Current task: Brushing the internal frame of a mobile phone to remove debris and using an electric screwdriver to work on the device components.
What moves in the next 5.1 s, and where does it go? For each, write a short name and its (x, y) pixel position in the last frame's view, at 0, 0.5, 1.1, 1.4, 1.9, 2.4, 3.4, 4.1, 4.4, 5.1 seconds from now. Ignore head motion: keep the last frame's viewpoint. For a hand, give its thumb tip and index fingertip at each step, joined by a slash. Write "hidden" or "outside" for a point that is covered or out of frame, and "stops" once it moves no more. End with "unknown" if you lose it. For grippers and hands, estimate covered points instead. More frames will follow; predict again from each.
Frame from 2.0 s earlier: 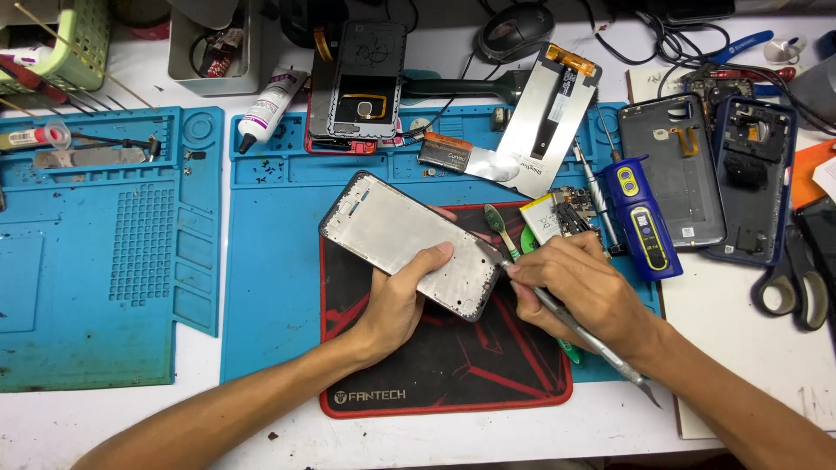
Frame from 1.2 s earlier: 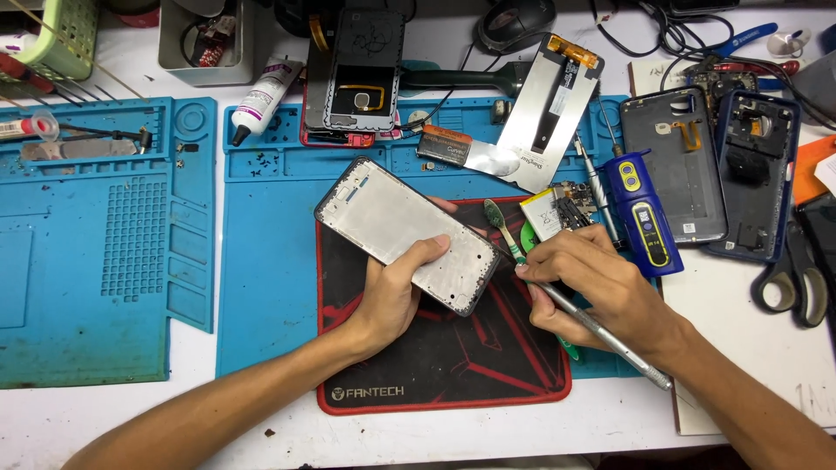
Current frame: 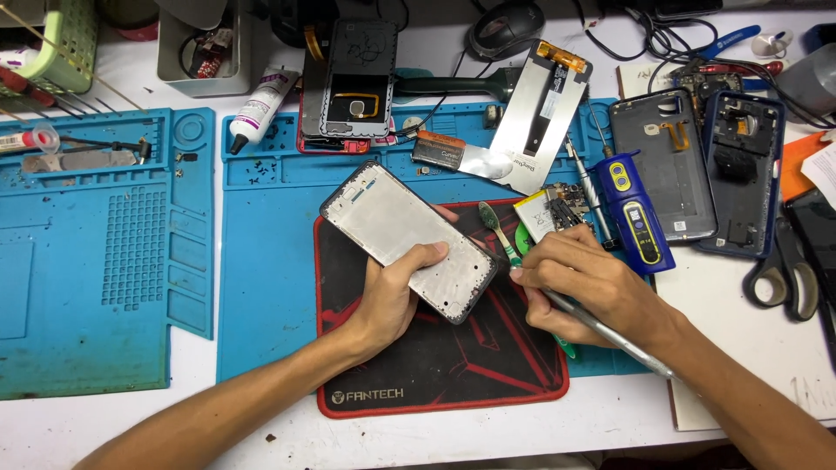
silver phone frame with black edges: (409, 243) (411, 242) (416, 247) (418, 247) (418, 247) (432, 259) (436, 259) (420, 249) stops
silver metal scraper knife: (585, 317) (579, 313) (580, 327) (578, 328) (582, 334) (560, 316) (568, 337) (563, 340) (558, 331) (554, 329)
left hand: (450, 243)/(451, 215) (446, 244)/(449, 215) (450, 254)/(456, 225) (453, 253)/(457, 224) (452, 252)/(454, 227) (467, 275)/(465, 266) (472, 277)/(468, 281) (461, 254)/(467, 226) (464, 257)/(470, 225) (467, 253)/(472, 256)
right hand: (530, 280)/(529, 294) (526, 278)/(520, 289) (524, 280)/(520, 294) (522, 284)/(527, 299) (522, 286)/(530, 305) (508, 271)/(507, 283) (510, 286)/(514, 295) (504, 292)/(508, 299) (507, 285)/(508, 289) (499, 279)/(506, 288)

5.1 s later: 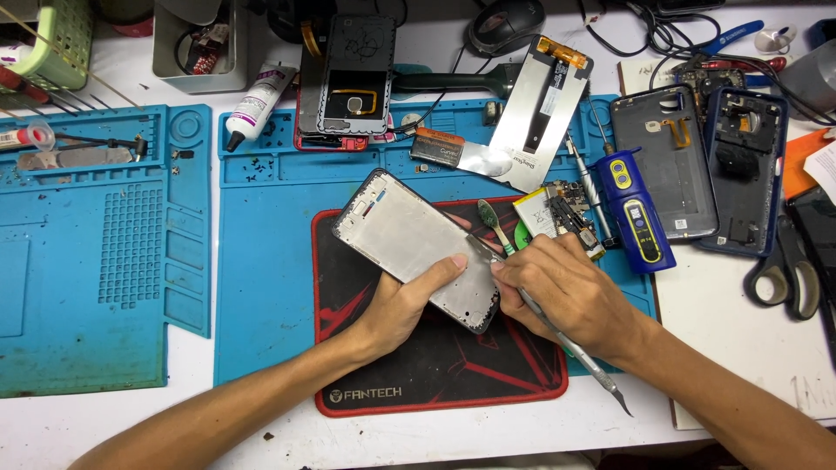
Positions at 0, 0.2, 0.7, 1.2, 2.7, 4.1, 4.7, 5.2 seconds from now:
silver phone frame with black edges: (418, 251) (421, 252) (421, 254) (431, 264) stops
silver metal scraper knife: (553, 328) (545, 324) (555, 333) (549, 323) (561, 335) (574, 347) (559, 330) (577, 353)
left hand: (465, 252)/(470, 255) (465, 257)/(470, 262) (468, 257)/(476, 252) (477, 277)/(477, 273) (474, 264)/(480, 249) (480, 266)/(480, 258) (478, 271)/(479, 249) (477, 266)/(481, 256)
right hand: (497, 278)/(504, 287) (493, 275)/(501, 286) (497, 284)/(512, 295) (494, 278)/(506, 291) (505, 288)/(518, 297) (511, 290)/(532, 308) (502, 278)/(517, 296) (514, 289)/(530, 307)

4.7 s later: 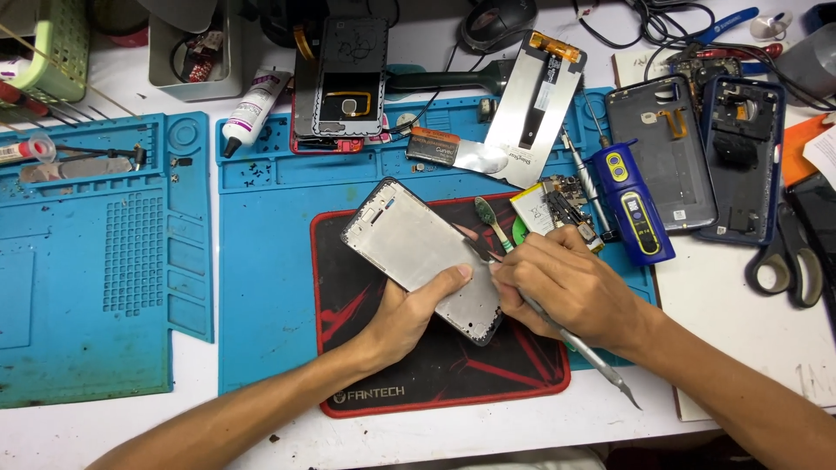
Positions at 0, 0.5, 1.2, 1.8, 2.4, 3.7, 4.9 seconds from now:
silver phone frame with black edges: (426, 261) (425, 260) (459, 286) (470, 298) (469, 300) (467, 298) (461, 286)
silver metal scraper knife: (555, 324) (574, 345) (553, 326) (552, 325) (548, 321) (549, 335) (536, 294)
left hand: (473, 268)/(474, 246) (471, 263)/(476, 253) (494, 303)/(495, 311) (502, 315)/(500, 324) (500, 313)/(496, 321) (502, 312)/(502, 327) (488, 298)/(490, 307)
right hand: (497, 273)/(512, 291) (510, 284)/(526, 302) (497, 269)/(505, 278) (500, 262)/(508, 272) (500, 262)/(506, 269) (499, 274)/(506, 284) (489, 257)/(494, 256)

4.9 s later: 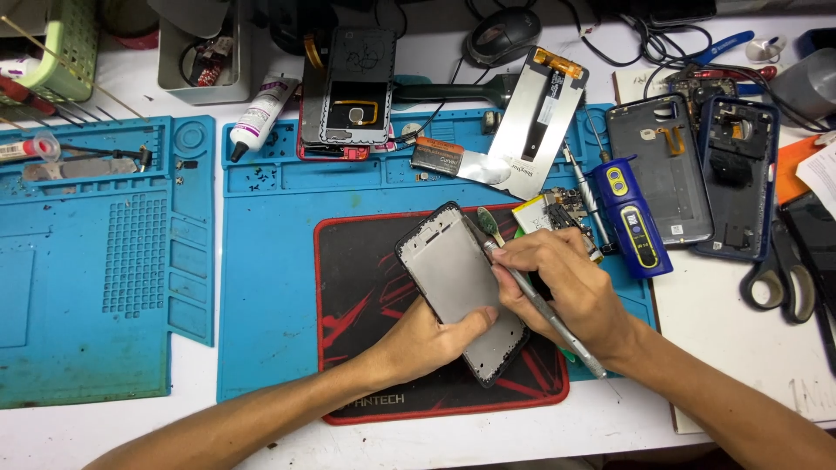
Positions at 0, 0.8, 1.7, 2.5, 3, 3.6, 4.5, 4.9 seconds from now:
silver phone frame with black edges: (465, 294) (465, 298) (450, 273) (426, 242) (423, 245) (423, 248) (438, 270) (461, 294)
silver metal scraper knife: (541, 304) (546, 304) (568, 316) (571, 325) (566, 319) (573, 320) (558, 317) (548, 322)
left hand: (492, 306)/(493, 316) (495, 316)/(485, 321) (478, 265)/(473, 227) (432, 234)/(419, 201) (437, 230)/(431, 198) (435, 234)/(431, 203) (460, 254)/(465, 233) (484, 289)/(493, 282)
right hand: (495, 266)/(500, 265) (499, 268)/(506, 258) (512, 274)/(502, 274) (511, 289)/(506, 285) (521, 274)/(515, 279) (523, 272)/(521, 279) (505, 271)/(506, 285) (498, 273)/(495, 283)

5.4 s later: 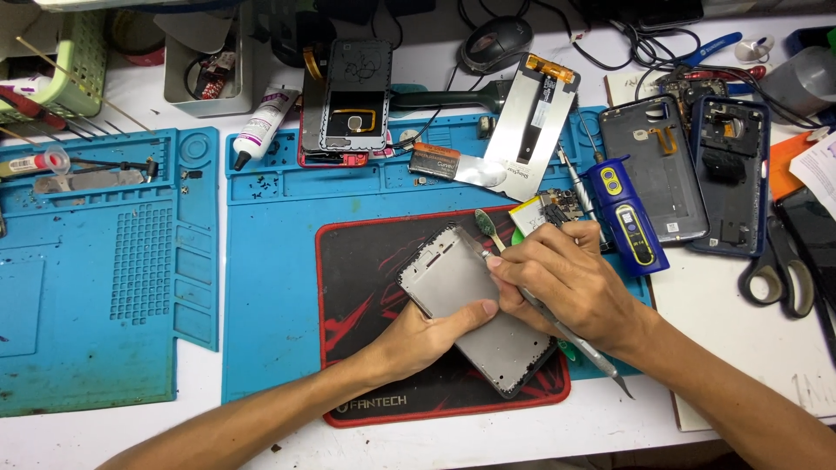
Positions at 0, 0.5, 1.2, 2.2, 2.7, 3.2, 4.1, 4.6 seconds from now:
silver phone frame with black edges: (479, 311) (437, 267) (419, 274) (424, 273) (425, 270) (430, 274) (407, 253) (364, 216)
silver metal scraper knife: (549, 317) (603, 315) (558, 240) stops
green and white toothbrush: (504, 251) (504, 251) (504, 251) (552, 232) (543, 241) (513, 265) (520, 231) (507, 287)
left hand: (495, 299)/(506, 308) (456, 252)/(462, 231) (365, 198)/(463, 193) (404, 191)/(475, 184) (402, 191)/(474, 235) (384, 189)/(472, 217) (347, 162)/(444, 154) (277, 130)/(381, 103)
right hand: (496, 271)/(496, 276) (533, 248)/(529, 250) (514, 306)/(531, 271) (561, 255)/(535, 216) (557, 258)/(520, 226) (525, 270)/(486, 252) (522, 245)/(508, 214) (519, 297)/(478, 281)

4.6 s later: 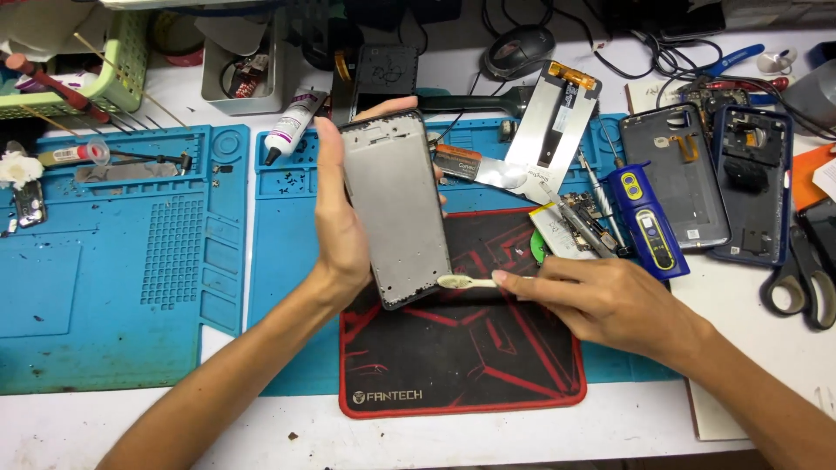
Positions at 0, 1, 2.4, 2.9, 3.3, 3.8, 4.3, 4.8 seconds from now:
silver phone frame with black edges: (395, 209) (395, 201) (409, 216) (458, 281) (460, 288) (452, 285) (456, 277) (440, 252)
green and white toothbrush: (529, 285) (521, 253) (535, 253) (528, 266) (517, 279) (598, 201) (562, 226) (552, 236)
left hand: (319, 123)/(414, 102) (298, 141)/(371, 101) (322, 128)/(415, 104) (408, 176)/(511, 221) (420, 185)/(498, 222) (427, 176)/(515, 204) (427, 180)/(518, 194) (394, 164)/(490, 170)
right hand: (539, 297)/(499, 279) (516, 273)/(499, 237) (542, 268)/(516, 239) (534, 280)/(507, 250) (532, 291)/(494, 277) (602, 228)/(605, 165) (566, 254)/(559, 206) (555, 261)/(552, 220)

